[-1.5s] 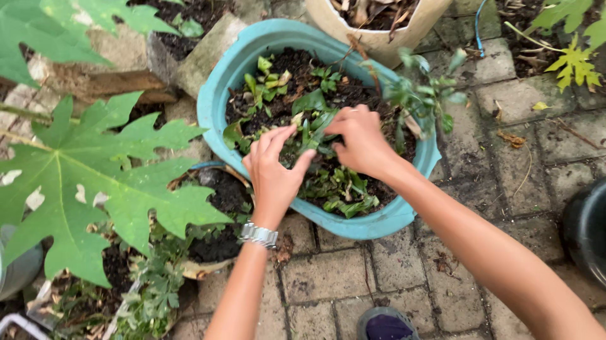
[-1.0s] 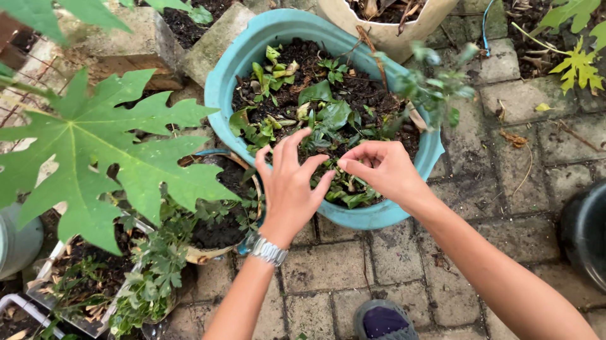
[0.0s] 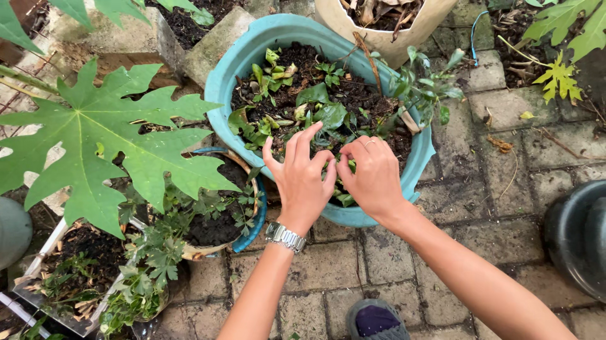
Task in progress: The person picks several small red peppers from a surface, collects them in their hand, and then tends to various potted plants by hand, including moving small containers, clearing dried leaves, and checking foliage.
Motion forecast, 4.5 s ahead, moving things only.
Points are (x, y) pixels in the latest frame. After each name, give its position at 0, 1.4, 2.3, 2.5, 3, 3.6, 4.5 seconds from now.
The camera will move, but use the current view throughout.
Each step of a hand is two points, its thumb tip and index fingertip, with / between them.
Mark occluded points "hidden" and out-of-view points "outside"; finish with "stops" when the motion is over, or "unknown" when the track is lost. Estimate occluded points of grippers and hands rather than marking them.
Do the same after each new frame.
left hand: (332, 162)/(328, 161) (291, 167)/(288, 150) (386, 116)/(382, 88) (389, 110)/(381, 105) (412, 112)/(398, 109) (400, 115)/(398, 115) (386, 131)/(380, 130)
right hand: (342, 157)/(346, 153) (353, 174)/(351, 178) (424, 99)/(417, 94) (414, 99)/(407, 96) (404, 112)/(394, 102) (408, 114)/(400, 105) (409, 123)/(405, 106)

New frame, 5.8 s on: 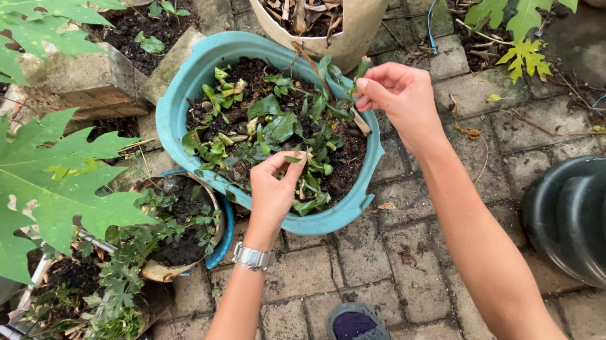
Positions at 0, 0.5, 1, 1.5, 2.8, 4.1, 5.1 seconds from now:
left hand: (304, 156)/(308, 154) (302, 162)/(312, 167) (299, 161)/(311, 166) (305, 172)/(306, 173) (306, 172)/(302, 165) (330, 94)/(328, 102) (309, 137)/(303, 133)
right hand: (362, 82)/(361, 80) (361, 83)/(362, 85) (364, 96)/(363, 96) (368, 100)/(366, 98) (362, 89)/(361, 83) (363, 119)/(360, 110) (392, 148)/(392, 139)

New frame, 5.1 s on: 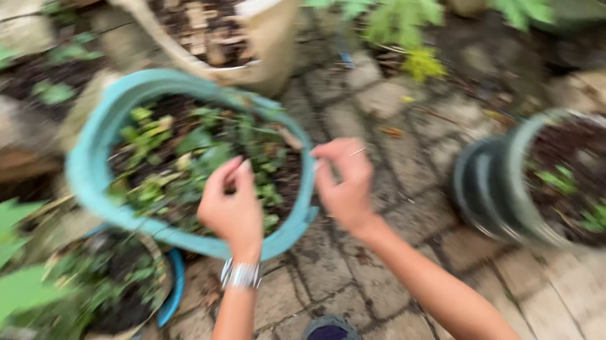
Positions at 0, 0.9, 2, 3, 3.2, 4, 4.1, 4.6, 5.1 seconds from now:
left hand: (243, 165)/(237, 163) (329, 229)/(330, 218) outside outside outside outside outside outside outside
right hand: (323, 163)/(320, 155) (424, 267)/(428, 253) outside outside outside outside outside outside outside

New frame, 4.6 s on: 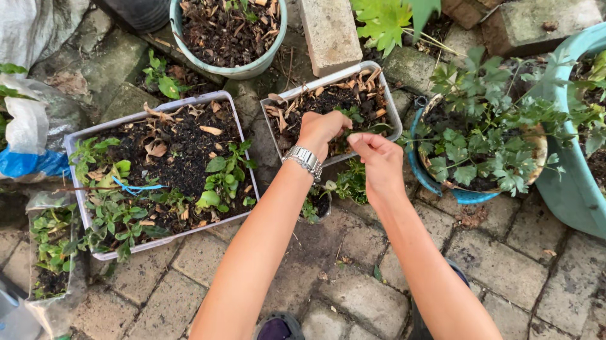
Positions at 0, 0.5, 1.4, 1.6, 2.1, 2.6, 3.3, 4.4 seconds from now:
withered brownish leaf: (348, 138) (407, 147) hidden hidden hidden hidden hidden hidden
left hand: (347, 122)/(341, 129) (350, 105)/(348, 121) (8, 277)/(19, 266) (62, 283)/(68, 273) (57, 272)/(41, 260) (91, 244)/(93, 244) (90, 240)/(89, 235) (87, 253)/(38, 236)
right hand: (353, 141)/(353, 138) (427, 137)/(430, 133) (391, 107)/(403, 90) (335, 114)/(344, 104) (194, 254)/(190, 237) (123, 226)/(131, 229) (138, 222)/(139, 226) (200, 324)/(202, 295)

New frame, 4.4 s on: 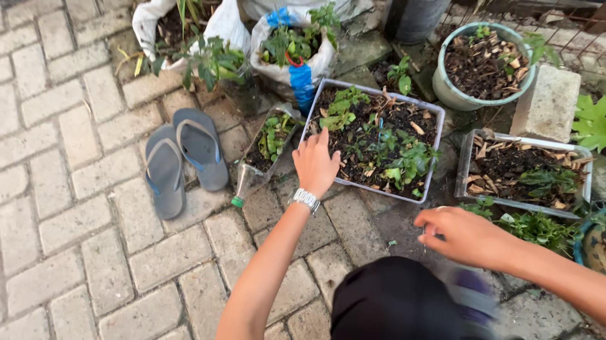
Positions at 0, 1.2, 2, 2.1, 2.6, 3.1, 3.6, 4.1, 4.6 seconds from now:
left hand: (338, 155)/(325, 127) (289, 190)/(284, 194) (260, 53)/(257, 44) (259, 38)/(255, 26) (278, 53)/(278, 51) (274, 81)/(275, 79) (285, 118)/(285, 113) (238, 118)/(240, 116) (184, 87)/(174, 78)
right hand: (421, 240)/(418, 225) (400, 186)/(388, 180) (329, 161)/(321, 157) (312, 147)/(307, 143) (286, 106)/(286, 101) (302, 113)/(301, 107) (289, 128)/(292, 118) (317, 41)/(308, 20) (318, 85)/(316, 72)

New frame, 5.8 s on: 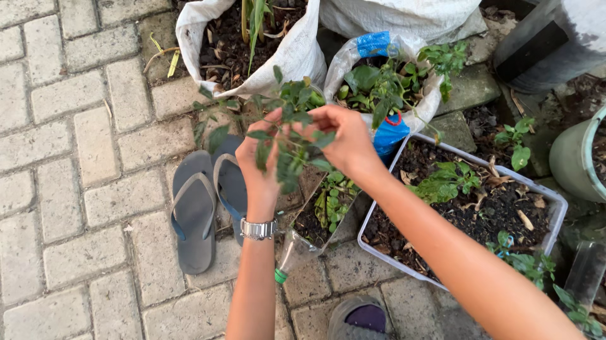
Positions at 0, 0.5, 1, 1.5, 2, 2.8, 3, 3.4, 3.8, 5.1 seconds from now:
left hand: (282, 133)/(280, 119) (282, 130)/(278, 124) (279, 139)/(273, 125) (307, 177)/(302, 167) (382, 178)/(386, 169) (355, 163)/(360, 157) (350, 160)/(355, 152) (343, 160)/(347, 149) (341, 162)/(344, 154) (349, 179)/(353, 170)
right hand: (300, 130)/(303, 123) (311, 123)/(308, 115) (373, 170)/(374, 172) (457, 113)/(462, 87) (466, 140)/(465, 128) (406, 111)/(409, 87) (409, 107)/(411, 86) (406, 110)/(405, 96) (410, 105)/(412, 81) (433, 115)/(437, 112)

